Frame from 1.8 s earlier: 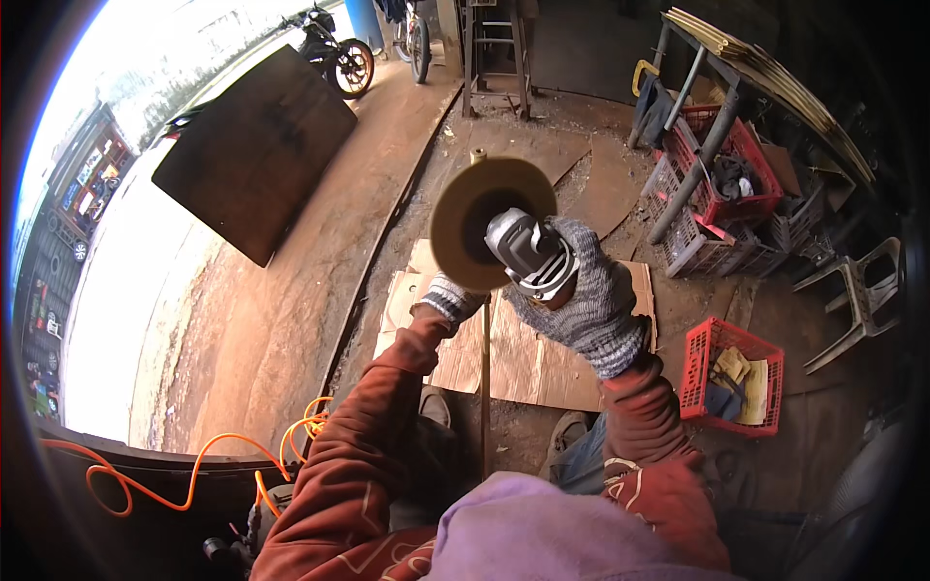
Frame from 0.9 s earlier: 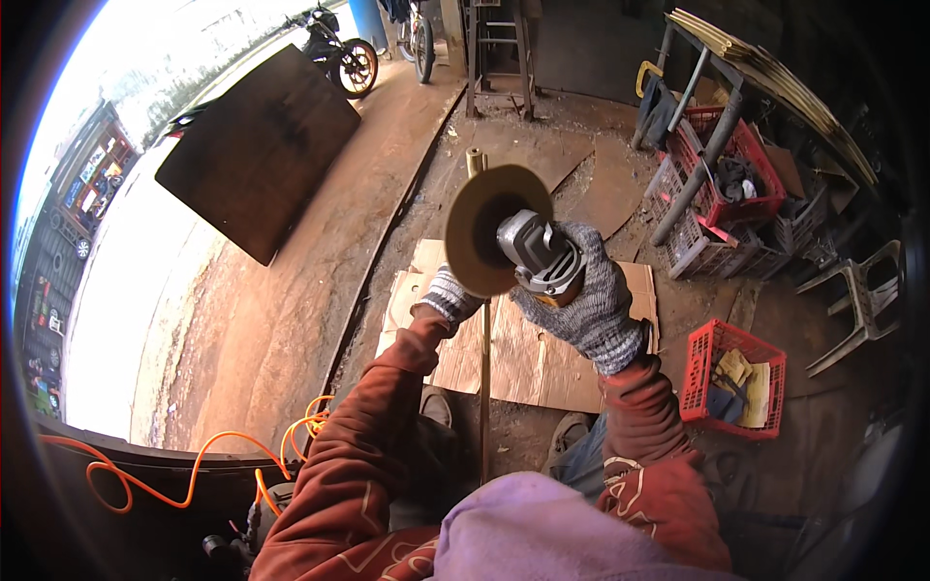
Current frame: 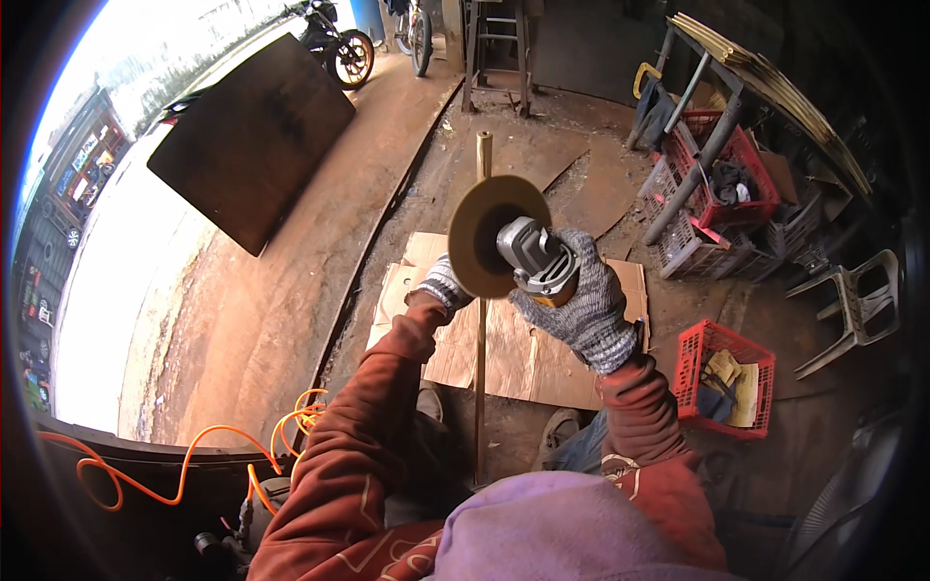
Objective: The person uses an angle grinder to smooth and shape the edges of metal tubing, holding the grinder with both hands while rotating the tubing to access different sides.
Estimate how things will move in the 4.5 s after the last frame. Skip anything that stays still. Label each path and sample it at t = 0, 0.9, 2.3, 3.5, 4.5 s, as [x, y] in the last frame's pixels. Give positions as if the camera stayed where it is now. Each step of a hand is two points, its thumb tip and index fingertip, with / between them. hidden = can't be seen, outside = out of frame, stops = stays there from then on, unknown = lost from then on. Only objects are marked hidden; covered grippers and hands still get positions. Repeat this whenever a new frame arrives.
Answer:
orange angle grinder: [533, 259] [541, 246] [556, 246] [554, 261] [575, 234]
brass-colored metal tubing frame: [481, 308] [508, 291] [521, 285] [497, 278] [521, 277]
right hand: [516, 297]/[555, 232] [535, 288]/[562, 222] [552, 283]/[580, 221] [555, 290]/[578, 231] [573, 272]/[602, 213]

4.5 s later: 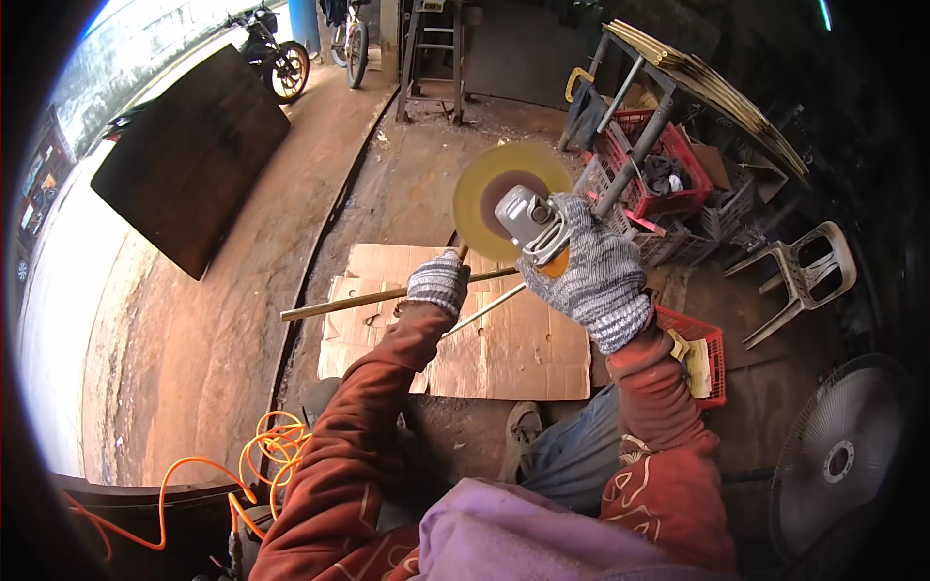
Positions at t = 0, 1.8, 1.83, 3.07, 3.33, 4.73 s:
orange angle grinder: [530, 227] [513, 239] [517, 232] [649, 332] [640, 329] [664, 331]
brass-colored metal tubing frame: [471, 277] [459, 288] [461, 287] [312, 291] [342, 276] [425, 276]
left hand: [461, 269]/[455, 266] [458, 273]/[450, 273] [457, 272]/[449, 271] [283, 217]/[304, 232] [299, 220]/[324, 214] [367, 260]/[373, 264]
right hand: [530, 261]/[554, 206] [502, 278]/[534, 218] [505, 268]/[539, 209] [677, 295]/[667, 298] [666, 290]/[656, 294] [694, 303]/[689, 301]

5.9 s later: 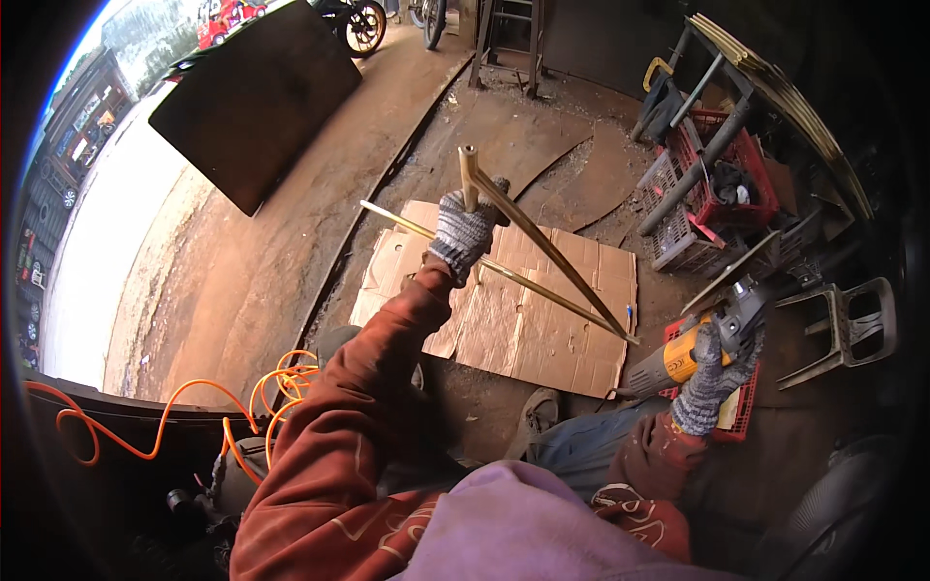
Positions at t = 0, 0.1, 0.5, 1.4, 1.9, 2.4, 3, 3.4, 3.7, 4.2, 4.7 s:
orange angle grinder: [706, 337] [709, 327] [568, 252] [571, 246] [560, 267] [562, 218] [542, 223] [556, 219] [565, 276] [555, 251] [560, 218]
brass-colored metal tubing frame: [509, 254] [507, 253] [493, 266] [512, 274] [523, 185] [451, 259] [454, 258] [461, 256] [507, 165] [559, 148] [543, 129]
left hand: [501, 188]/[502, 209] [504, 181]/[506, 207] [531, 197]/[533, 199] [543, 214]/[544, 206] [533, 200]/[539, 206] [529, 206]/[527, 202] [528, 211]/[528, 206] [530, 199]/[529, 193] [515, 173]/[515, 187] [535, 224]/[532, 225] [533, 198]/[532, 202]
right hand: [702, 328]/[746, 308] [686, 328]/[742, 298] [563, 297]/[600, 216] [568, 290]/[599, 209] [558, 309]/[592, 228] [556, 261]/[586, 190] [543, 261]/[570, 190] [551, 264]/[584, 189] [551, 322]/[593, 249] [547, 293]/[584, 221] [554, 259]/[589, 191]

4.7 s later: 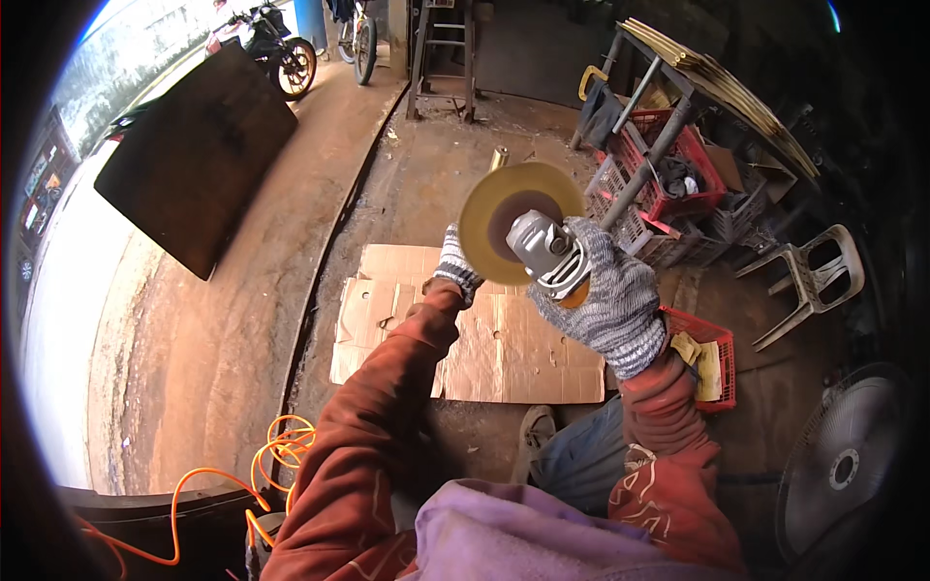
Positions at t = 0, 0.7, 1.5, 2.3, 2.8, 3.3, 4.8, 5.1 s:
orange angle grinder: [545, 253] [532, 259] [562, 276] [563, 305] [563, 303] [562, 293] [550, 292] [552, 290]
brass-colored metal tubing frame: [498, 160] [497, 162] [472, 212] [493, 364] [493, 361] [488, 343] [489, 335] [488, 335]
left hand: [498, 230]/[496, 233] [491, 245]/[491, 248] [477, 209]/[489, 231] [490, 238]/[488, 255] [500, 254]/[493, 268] [503, 259]/[496, 271] [499, 279]/[490, 286] [496, 279]/[489, 285]
right hand: [543, 292]/[570, 224] [534, 293]/[558, 227] [560, 315]/[584, 246] [574, 355]/[581, 270] [571, 353]/[584, 266] [573, 341]/[584, 257] [564, 334]/[579, 251] [566, 333]/[581, 249]

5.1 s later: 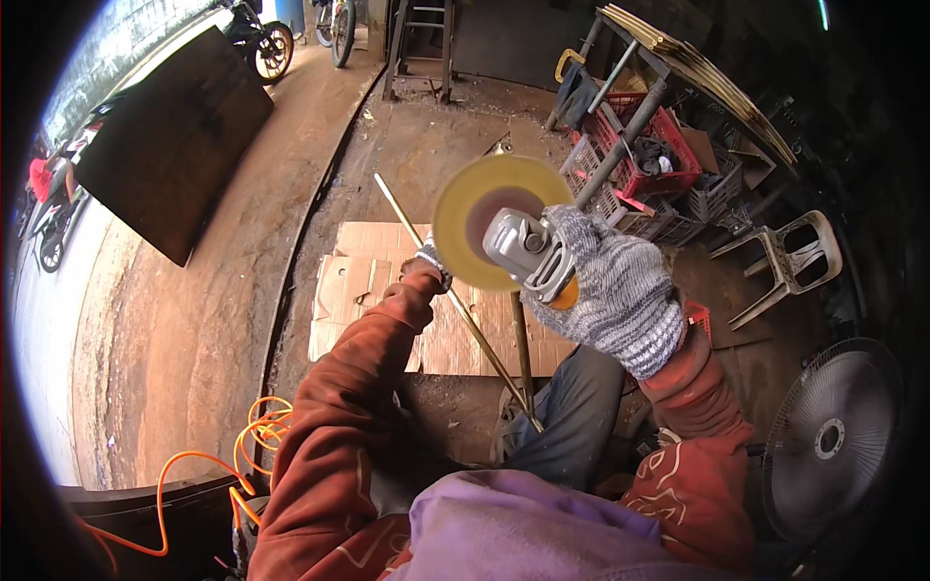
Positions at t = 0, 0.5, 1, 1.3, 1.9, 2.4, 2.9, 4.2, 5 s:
orange angle grinder: [526, 250] [527, 252] [529, 251] [540, 255] [539, 262] [528, 256] [533, 259] [563, 289] [543, 290]
brass-colored metal tubing frame: [462, 308] [462, 309] [461, 310] [463, 309] [464, 310] [465, 309] [466, 308] [469, 324] [473, 327]
left hand: [470, 251]/[462, 258] [473, 252]/[465, 257] [474, 250]/[467, 255] [484, 236]/[477, 240] [486, 240]/[479, 243] [471, 267]/[464, 268] [471, 266]/[464, 266] [501, 244]/[495, 242] [483, 267]/[476, 269]
right hand: [541, 293]/[553, 209] [542, 296]/[554, 213] [543, 296]/[557, 214] [549, 297]/[564, 221] [550, 302]/[565, 227] [542, 302]/[557, 218] [544, 302]/[561, 223] [574, 332]/[588, 253] [556, 334]/[566, 255]

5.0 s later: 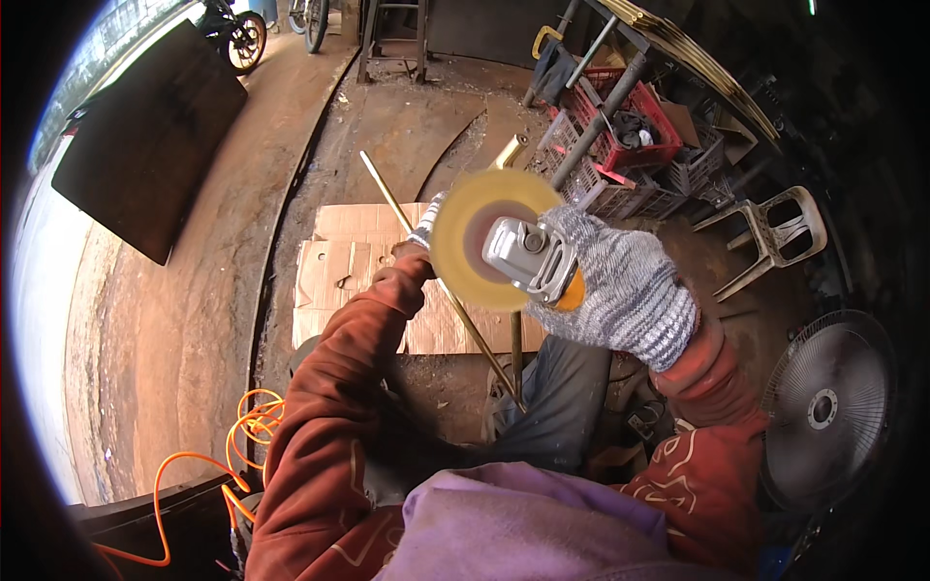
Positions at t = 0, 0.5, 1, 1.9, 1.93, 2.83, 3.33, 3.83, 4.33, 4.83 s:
orange angle grinder: [527, 257] [576, 235] [566, 245] [537, 263] [536, 266] [468, 215] [489, 215] [496, 206] [493, 213] [500, 216]
brass-colored metal tubing frame: [456, 304] [443, 286] [368, 245] [395, 267] [393, 271] [392, 303] [409, 300] [419, 300] [425, 305] [427, 306]
left hand: [463, 242]/[456, 245] [470, 204]/[463, 215] [320, 164]/[325, 145] [430, 246]/[406, 161] [425, 245]/[401, 160] [416, 249]/[417, 199] [437, 225]/[445, 194] [422, 267]/[429, 239] [454, 234]/[463, 204] [449, 242]/[458, 209]
right hand: [543, 302]/[549, 221] [567, 291]/[594, 205] [593, 211]/[557, 210] [538, 257]/[533, 216] [534, 264]/[529, 214] [476, 273]/[480, 185] [502, 273]/[506, 182] [504, 269]/[508, 177] [498, 273]/[507, 180] [506, 277]/[512, 184]

